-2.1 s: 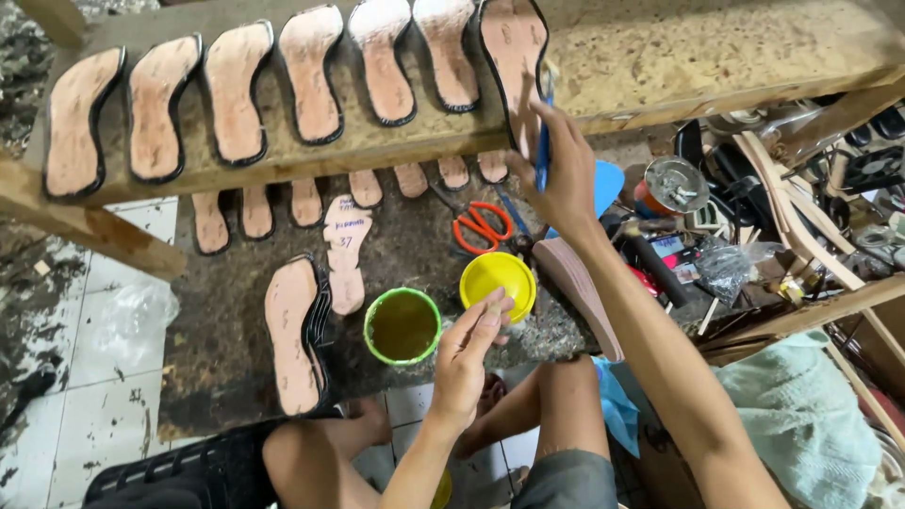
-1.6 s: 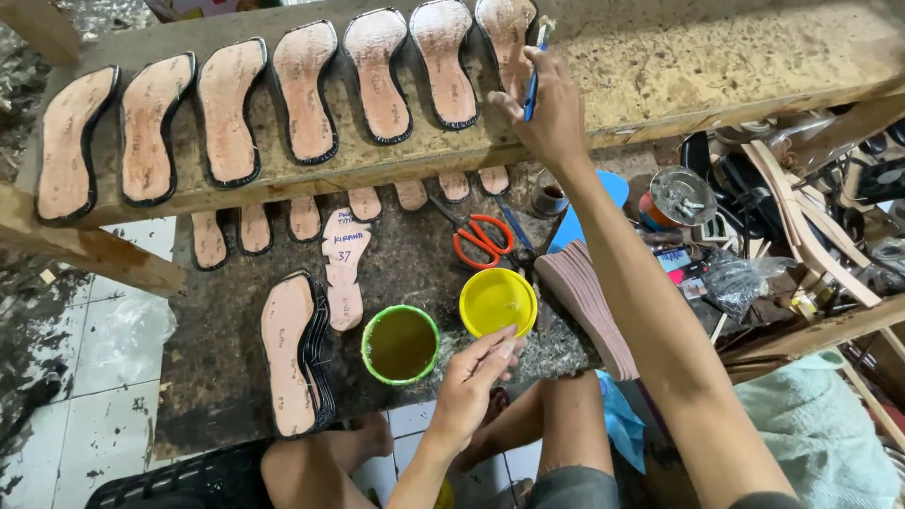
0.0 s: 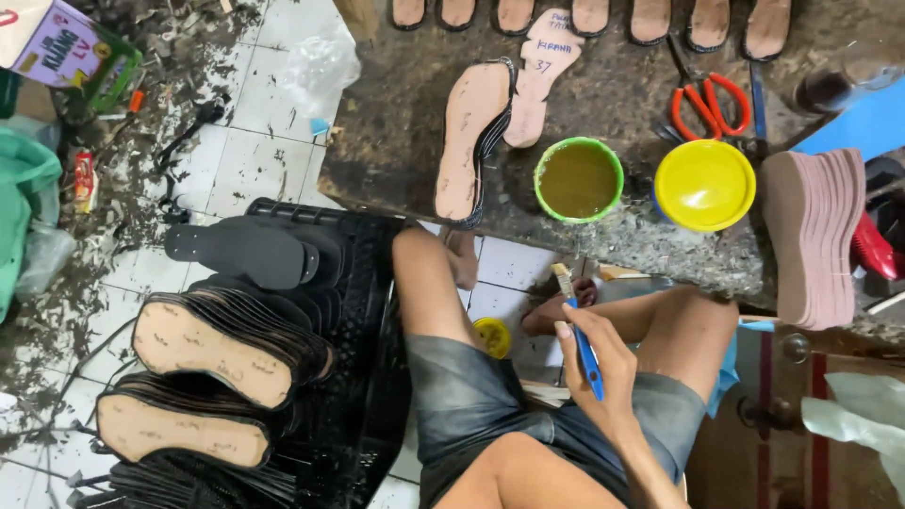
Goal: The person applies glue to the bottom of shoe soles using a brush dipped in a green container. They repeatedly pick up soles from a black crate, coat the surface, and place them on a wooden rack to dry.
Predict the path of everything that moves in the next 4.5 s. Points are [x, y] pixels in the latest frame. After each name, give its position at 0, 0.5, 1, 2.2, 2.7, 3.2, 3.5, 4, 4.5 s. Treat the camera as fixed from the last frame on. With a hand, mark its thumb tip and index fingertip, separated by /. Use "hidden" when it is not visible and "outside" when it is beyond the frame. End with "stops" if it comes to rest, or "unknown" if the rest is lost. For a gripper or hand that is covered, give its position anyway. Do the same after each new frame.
blue-handled glue brush: [581, 334] [600, 324] [636, 196] [710, 255] [671, 312] [672, 334] [630, 387] [667, 376] [600, 432]
tan sole with black edging: [470, 139] [470, 139] [470, 139] [510, 315] [551, 362] [551, 365] [541, 356] [525, 356] [536, 337]
right hand: [561, 333]/[564, 309] [578, 312]/[580, 294] [610, 196]/[617, 191] [710, 254]/[698, 253] [632, 309]/[628, 309] [629, 327]/[629, 321] [598, 376]/[593, 370] [637, 356]/[635, 344] [585, 393]/[574, 381]

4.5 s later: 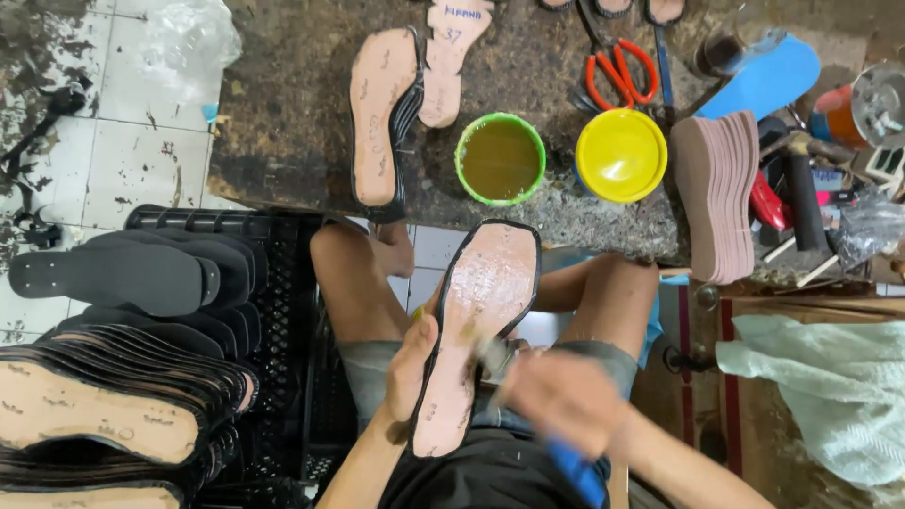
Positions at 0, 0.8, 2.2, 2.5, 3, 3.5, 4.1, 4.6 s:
blue-handled glue brush: [544, 424] [562, 221] [582, 343] [562, 431] [570, 409] [632, 313] [863, 121] outside
tan sole with black edging: [471, 334] [434, 315] [489, 306] [466, 295] [492, 312] [478, 299] outside outside
left hand: [429, 318]/[462, 272] [401, 294]/[422, 266] [451, 297]/[489, 265] [422, 277]/[469, 250] [451, 302]/[498, 272] [438, 302]/[469, 276] [537, 199]/[545, 168] [448, 107]/[409, 73]
right hand: [526, 386]/[514, 375] [529, 226]/[528, 219] [530, 360]/[520, 357] [507, 430]/[503, 414] [527, 404]/[519, 389] [588, 302]/[589, 275] [744, 135]/[865, 67] outside

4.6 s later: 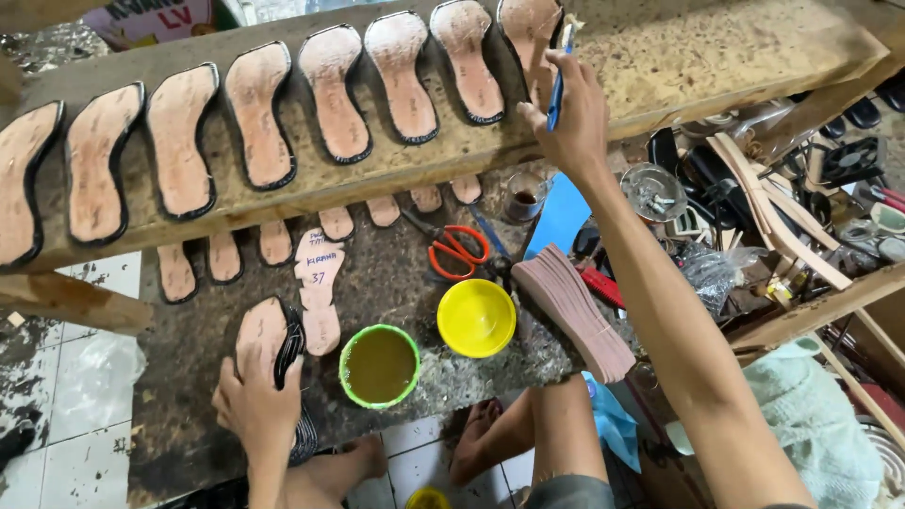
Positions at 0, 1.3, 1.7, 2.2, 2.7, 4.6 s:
blue-handled glue brush: [559, 78] [394, 389] [398, 394] [422, 425] [430, 496] outside
tan sole with black edging: [263, 361] [278, 402] [270, 424] outside outside outside
stack of tan black-edged soles: [274, 376] [276, 421] [263, 430] stops
left hand: [294, 361]/[259, 346] [276, 426]/[223, 416] [273, 461]/[218, 449] outside outside outside
right hand: [519, 105]/[550, 57] [374, 397]/[375, 386] [384, 392]/[383, 390] [412, 419]/[418, 433] outside/[404, 506] outside

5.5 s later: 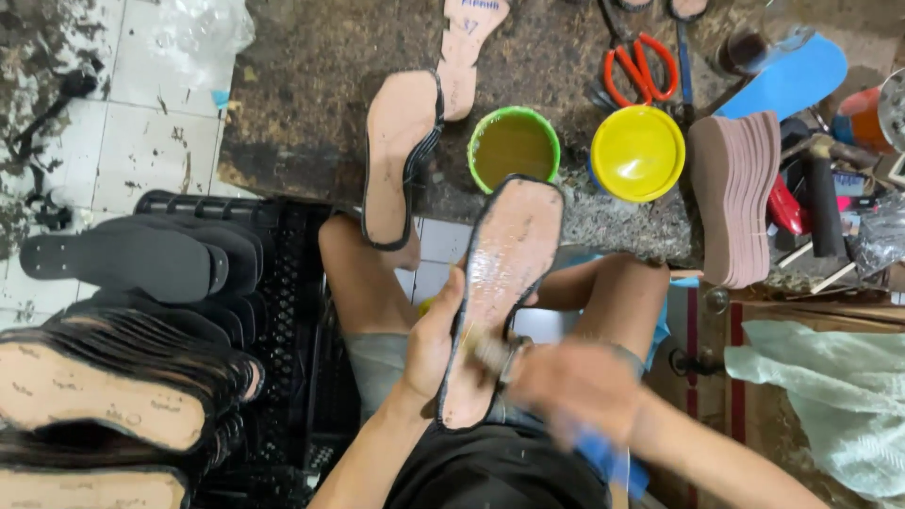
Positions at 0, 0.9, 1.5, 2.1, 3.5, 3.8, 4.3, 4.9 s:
blue-handled glue brush: [559, 417] [594, 378] [537, 447] [591, 327] outside outside [834, 199] [599, 186]
tan sole with black edging: [495, 297] [498, 305] [491, 288] [524, 236] outside outside outside hidden
left hand: [455, 266]/[514, 255] [452, 275]/[525, 263] [445, 264]/[497, 241] [463, 244]/[491, 210] [877, 185]/[869, 177] [872, 191]/[863, 182] [697, 236]/[686, 214] [434, 185]/[403, 161]
right hand: [540, 409]/[524, 372] [564, 396]/[544, 365] [506, 437]/[503, 418] [541, 355]/[569, 288] outside outside [816, 199]/[808, 169] [572, 183]/[576, 172]

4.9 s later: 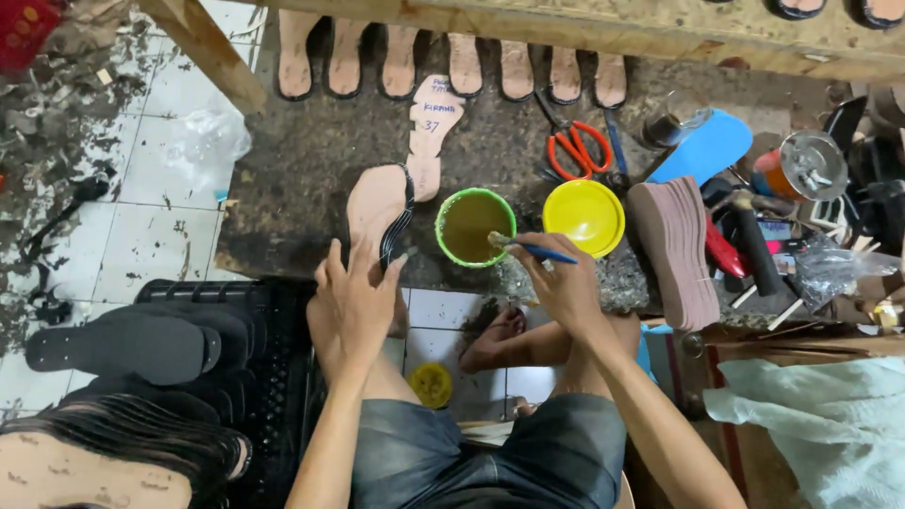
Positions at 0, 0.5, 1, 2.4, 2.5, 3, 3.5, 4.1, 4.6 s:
blue-handled glue brush: [534, 249] [537, 259] [563, 294] [548, 398] [520, 432] [570, 411] [530, 452] [572, 399] [481, 485]
tan sole with black edging: [373, 226] [396, 290] [433, 375] [476, 401] [468, 388] [450, 412] [450, 399] [455, 380] [448, 361]
left hand: [400, 257]/[373, 239] [405, 304]/[378, 280] [397, 362]/[429, 342] [433, 386]/[471, 354] [425, 370]/[460, 334] [398, 392]/[466, 399] [400, 379]/[462, 360] [407, 371]/[451, 340] [401, 337]/[461, 328]
right hand: [512, 248]/[514, 239] [516, 250]/[517, 246] [556, 291]/[550, 301] [505, 400]/[503, 392] [489, 432]/[485, 421] [535, 401]/[535, 387] [496, 452]/[498, 428] [535, 404]/[522, 402] [489, 500]/[470, 468]

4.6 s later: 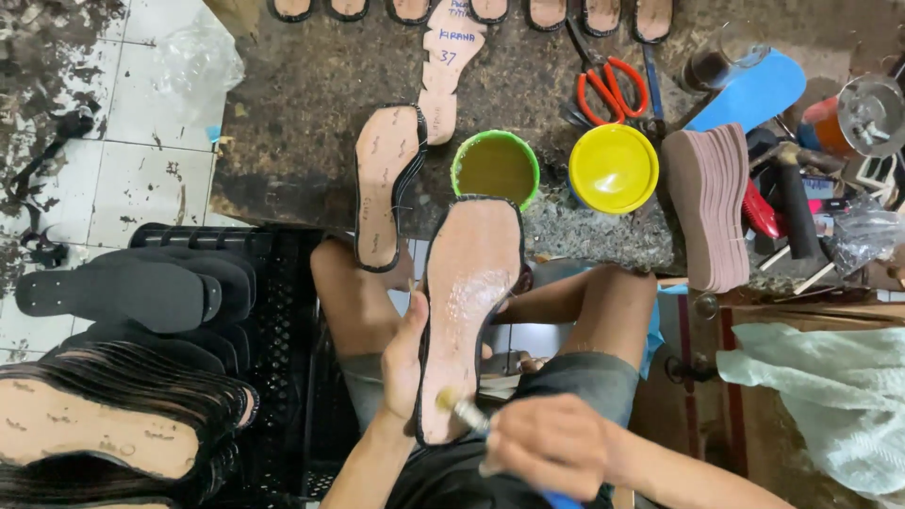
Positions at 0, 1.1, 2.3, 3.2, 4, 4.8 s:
blue-handled glue brush: [512, 452] [537, 455] [547, 426] [670, 315] outside outside
tan sole with black edging: [464, 317] [478, 306] [479, 303] [504, 309] outside outside
left hand: [422, 292]/[486, 284] [444, 283]/[497, 252] [436, 271]/[508, 275] [470, 297]/[495, 268] [900, 174]/outside outside
right hand: [522, 470]/[498, 434] [509, 440]/[498, 424] [518, 454]/[506, 416] [624, 297]/[623, 276] outside outside

